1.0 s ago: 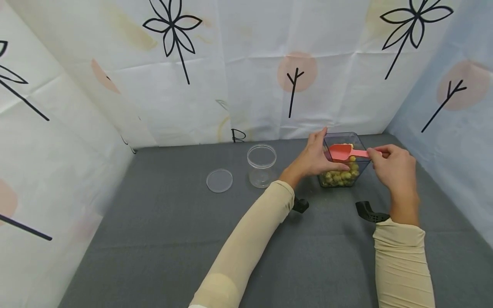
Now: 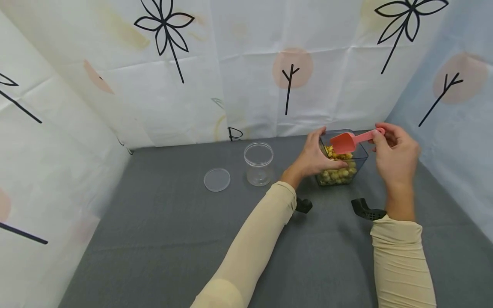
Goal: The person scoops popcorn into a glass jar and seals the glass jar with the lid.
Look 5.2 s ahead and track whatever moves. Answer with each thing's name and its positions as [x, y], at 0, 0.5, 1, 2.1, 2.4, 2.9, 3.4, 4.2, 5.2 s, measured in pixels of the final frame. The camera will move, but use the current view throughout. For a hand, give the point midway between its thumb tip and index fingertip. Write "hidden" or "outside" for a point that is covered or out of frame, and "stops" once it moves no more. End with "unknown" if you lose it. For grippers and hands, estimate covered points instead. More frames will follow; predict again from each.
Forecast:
pink plastic scoop: [354, 140] [357, 136] [352, 142] [345, 151] [343, 152] [344, 152] [347, 151] [350, 150] [352, 151]
right hand: [376, 126] [366, 127] [359, 132] [368, 138] [365, 138] [367, 138] [370, 138] [376, 138] [376, 140]

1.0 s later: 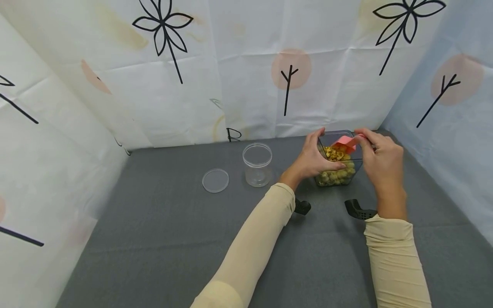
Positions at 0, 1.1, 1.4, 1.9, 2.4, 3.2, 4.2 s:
pink plastic scoop: [350, 143] [344, 152] [341, 153] [342, 153] [345, 152] [349, 151] [351, 152]
right hand: [357, 133] [366, 139] [363, 139] [366, 139] [369, 139] [374, 139] [375, 141]

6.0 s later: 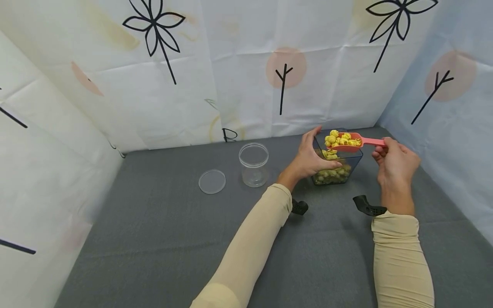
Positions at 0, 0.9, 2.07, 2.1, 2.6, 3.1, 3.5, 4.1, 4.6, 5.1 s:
pink plastic scoop: [358, 142] [358, 138] [339, 127] [338, 127] [313, 126] [289, 130] [280, 135] [277, 138] stops
scoopful of yellow popcorn: [340, 139] [340, 136] [321, 127] [319, 127] [296, 127] [273, 132] [265, 138] [262, 142] [263, 144] [262, 146]
left hand: [332, 144] [328, 142] [306, 124] [305, 124] [278, 125] [258, 135] [253, 140] [252, 145] [252, 147] [253, 149]
right hand: [386, 135] [385, 131] [364, 118] [363, 118] [337, 116] [311, 120] [300, 124] [297, 126] stops

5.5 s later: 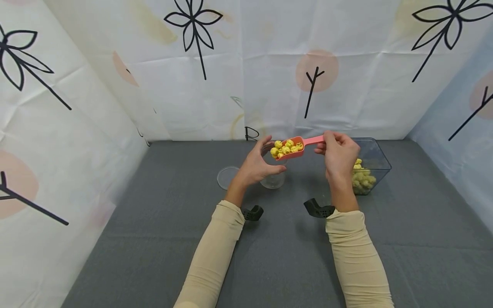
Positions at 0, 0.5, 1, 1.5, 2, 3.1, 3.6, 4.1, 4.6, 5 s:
pink plastic scoop: [301, 144] [297, 143] [296, 144] [296, 144] [306, 139] [337, 135] [366, 132] [385, 138] [379, 149] [379, 152]
scoopful of yellow popcorn: [285, 149] [274, 172] [275, 180] stops
left hand: [278, 151] [278, 152] [278, 152] [277, 151] [278, 149] [298, 134] [326, 136] [346, 142] [354, 147] [359, 150]
right hand: [324, 131] [322, 128] [319, 125] [319, 128] [332, 125] [367, 120] [403, 118] [422, 123] [405, 133] [399, 137]

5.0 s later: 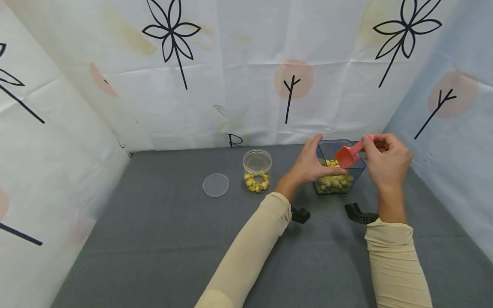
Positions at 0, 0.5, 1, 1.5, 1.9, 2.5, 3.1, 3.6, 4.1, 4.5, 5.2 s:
pink plastic scoop: [353, 152] [349, 155] [347, 156] [344, 159] [345, 160] [342, 161] [341, 161] [344, 158] [348, 158] [349, 158] [354, 157]
right hand: [368, 137] [362, 141] [359, 143] [356, 146] [358, 145] [356, 146] [358, 147] [364, 146] [369, 146] [371, 147] [375, 148]

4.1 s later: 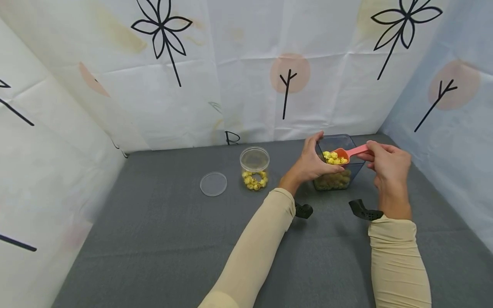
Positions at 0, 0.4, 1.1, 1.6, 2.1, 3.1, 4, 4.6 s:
pink plastic scoop: [347, 154] [349, 153] [354, 152] [360, 150] [362, 148] [362, 139] [336, 131] [313, 128]
scoopful of yellow popcorn: [334, 158] [335, 157] [337, 155] [341, 152] [344, 150] [343, 139] [318, 132] [296, 131]
left hand: [334, 149] [334, 149] [334, 149] [334, 149] [334, 149] [328, 139] [307, 131] [286, 130]
right hand: [369, 141] [370, 142] [375, 143] [382, 141] [385, 140] [388, 130] [359, 122] [335, 119]

